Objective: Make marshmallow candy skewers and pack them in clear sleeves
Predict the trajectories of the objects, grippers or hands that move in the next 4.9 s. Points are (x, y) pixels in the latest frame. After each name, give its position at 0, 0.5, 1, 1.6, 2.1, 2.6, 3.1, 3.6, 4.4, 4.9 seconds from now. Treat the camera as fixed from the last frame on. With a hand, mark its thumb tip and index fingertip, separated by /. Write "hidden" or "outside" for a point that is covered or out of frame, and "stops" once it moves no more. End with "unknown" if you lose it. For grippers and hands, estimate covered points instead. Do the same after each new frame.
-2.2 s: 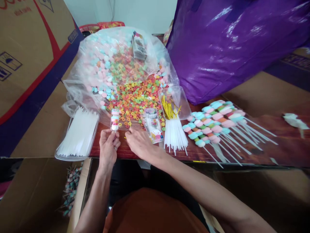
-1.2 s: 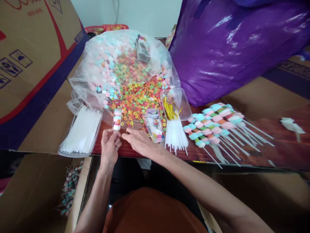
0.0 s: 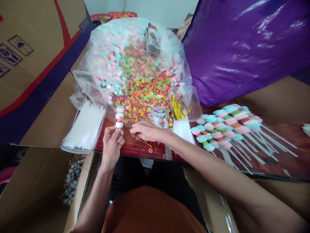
sleeved marshmallow skewer: (119, 118) (133, 114) (157, 115) (177, 126) (188, 125) (198, 145) (220, 159) (221, 178) hidden hidden
gold twist tie: (144, 142) (135, 127) (154, 128) (170, 140) (182, 140) (215, 160) (236, 188) hidden hidden hidden
clear printed sleeve: hidden hidden hidden hidden hidden hidden (174, 122) (177, 126) (204, 140) (198, 144)
left hand: (121, 129)/(115, 130) (135, 129)/(128, 128) (155, 127)/(148, 133) (172, 140)/(167, 140) (189, 143)/(177, 141) (211, 148)/(205, 164) (236, 182)/(233, 182) (169, 125)/(168, 126) (191, 138)/(181, 136) (184, 138)/(174, 135)
right hand: (137, 134)/(136, 140) (141, 123)/(146, 123) (156, 129)/(155, 132) (175, 140)/(174, 143) (189, 147)/(178, 143) (222, 160)/(216, 164) (238, 190)/(222, 191) (229, 170)/(218, 166) (197, 144)/(195, 152) (200, 147)/(201, 162)

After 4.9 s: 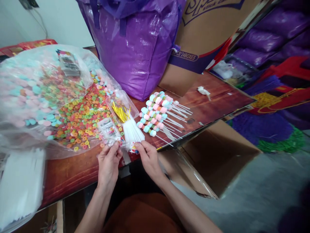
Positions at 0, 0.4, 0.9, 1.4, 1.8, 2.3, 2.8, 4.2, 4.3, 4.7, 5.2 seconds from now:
clear printed sleeve: (124, 146) (120, 141) (111, 137) (109, 140) (107, 139) (104, 140) (101, 140) (104, 139) (102, 141) (102, 141) (104, 141)
pastel marshmallow skewer: (147, 129) (147, 129) (137, 137) (130, 145) (125, 145) (120, 146) (119, 146) (112, 141) (113, 143) (114, 146) (109, 142)
left hand: (121, 143)/(117, 143) (112, 138)/(110, 141) (102, 135)/(103, 139) (107, 136)/(107, 137) (106, 136)/(108, 139) (106, 138)/(110, 138) (103, 138)/(109, 139) (115, 140)/(122, 142) (114, 142)/(124, 144) (100, 133)/(106, 136) (105, 136)/(113, 137)
right hand: (136, 143)/(143, 154) (159, 135)/(159, 138) (152, 145)/(149, 147) (146, 149)/(143, 153) (142, 150)/(139, 155) (135, 152)/(132, 157) (135, 150)/(133, 157) (125, 150)/(119, 153) (127, 149)/(124, 154) (129, 152)/(127, 158) (126, 151)/(125, 157)

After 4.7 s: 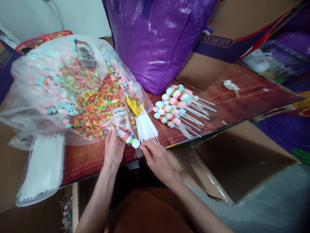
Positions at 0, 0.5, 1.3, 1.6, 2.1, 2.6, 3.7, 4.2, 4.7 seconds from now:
clear printed sleeve: (118, 132) (121, 132) (117, 125) (103, 123) (106, 122) (112, 118) (126, 118) (124, 117) (123, 129)
pastel marshmallow skewer: (127, 138) (123, 134) (118, 127) (105, 124) (106, 124) (112, 119) (126, 120) (124, 119) (124, 130)
gold twist tie: hidden hidden hidden hidden hidden (134, 101) (126, 132) (128, 132) (136, 137)
left hand: (115, 124)/(120, 127) (120, 128)/(127, 129) (131, 137)/(133, 132) (116, 133)/(120, 131) (112, 133)/(113, 139) (115, 127)/(114, 131) (128, 131)/(126, 136) (126, 130)/(125, 134) unknown
right hand: (143, 145)/(141, 151) (140, 144)/(139, 150) (130, 142)/(132, 148) (123, 140)/(127, 151) (137, 109)/(135, 109) (143, 105)/(138, 104) (130, 131)/(131, 137) (133, 132)/(126, 134) (138, 135)/(135, 138)

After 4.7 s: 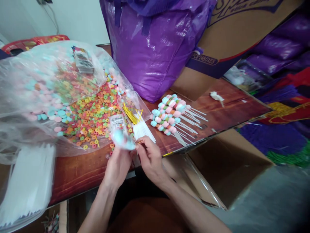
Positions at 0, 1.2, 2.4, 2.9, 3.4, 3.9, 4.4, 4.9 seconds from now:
clear printed sleeve: (118, 125) (123, 132) (141, 141) (126, 134) (124, 132) (125, 136) (124, 136) (114, 135)
pastel marshmallow skewer: hidden (162, 127) (162, 127) (162, 127) (153, 140) (138, 143) (123, 137) (114, 135)
right hand: (138, 145)/(134, 148) (155, 151)/(153, 147) (157, 137)/(161, 151) (179, 124)/(176, 127) (171, 149)/(168, 150) (155, 150)/(153, 153) (144, 147)/(142, 152) (132, 147)/(131, 154)

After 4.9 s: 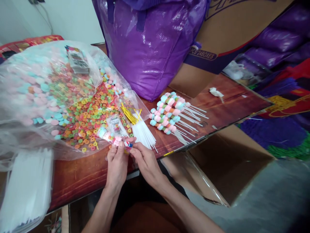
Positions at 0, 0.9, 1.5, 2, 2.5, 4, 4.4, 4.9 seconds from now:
clear printed sleeve: (111, 137) (104, 130) (111, 127) (125, 125) (128, 128) (131, 146) (152, 139) (205, 163)
pastel marshmallow skewer: (112, 137) (106, 131) (112, 128) (126, 127) (129, 130) (131, 146) (152, 140) (205, 163)
gold twist tie: hidden hidden (131, 115) (120, 139) (125, 144) (139, 146) (158, 160) hidden
left hand: (124, 141)/(126, 138) (109, 140)/(108, 145) (112, 140)/(111, 140) (125, 141)/(122, 139) (126, 142)/(122, 147) (129, 143)/(139, 159) (155, 155)/(156, 156) (119, 137)/(119, 139)

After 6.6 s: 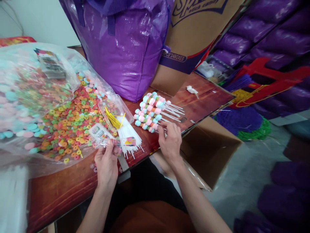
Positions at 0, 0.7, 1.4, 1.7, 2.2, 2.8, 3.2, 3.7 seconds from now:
clear printed sleeve: (119, 142) (107, 138) (108, 140) (107, 141) (106, 143) (104, 143) (102, 142) (107, 141)
pink marshmallow skewer: (146, 126) (138, 138) (130, 145) (128, 145) (126, 148) (124, 147) (119, 148) (115, 145)
left hand: (114, 139)/(111, 144) (101, 136)/(100, 140) (105, 137)/(105, 137) (105, 138)/(105, 138) (103, 138)/(101, 137) (103, 140)/(104, 140) (106, 140)/(111, 141) (112, 141)/(118, 144)
right hand: (159, 126)/(158, 129) (155, 142)/(151, 144) (144, 149)/(142, 154) (143, 150)/(145, 159) (141, 151)/(144, 160) (140, 152)/(137, 154) (132, 155)/(134, 164) (127, 154)/(131, 163)

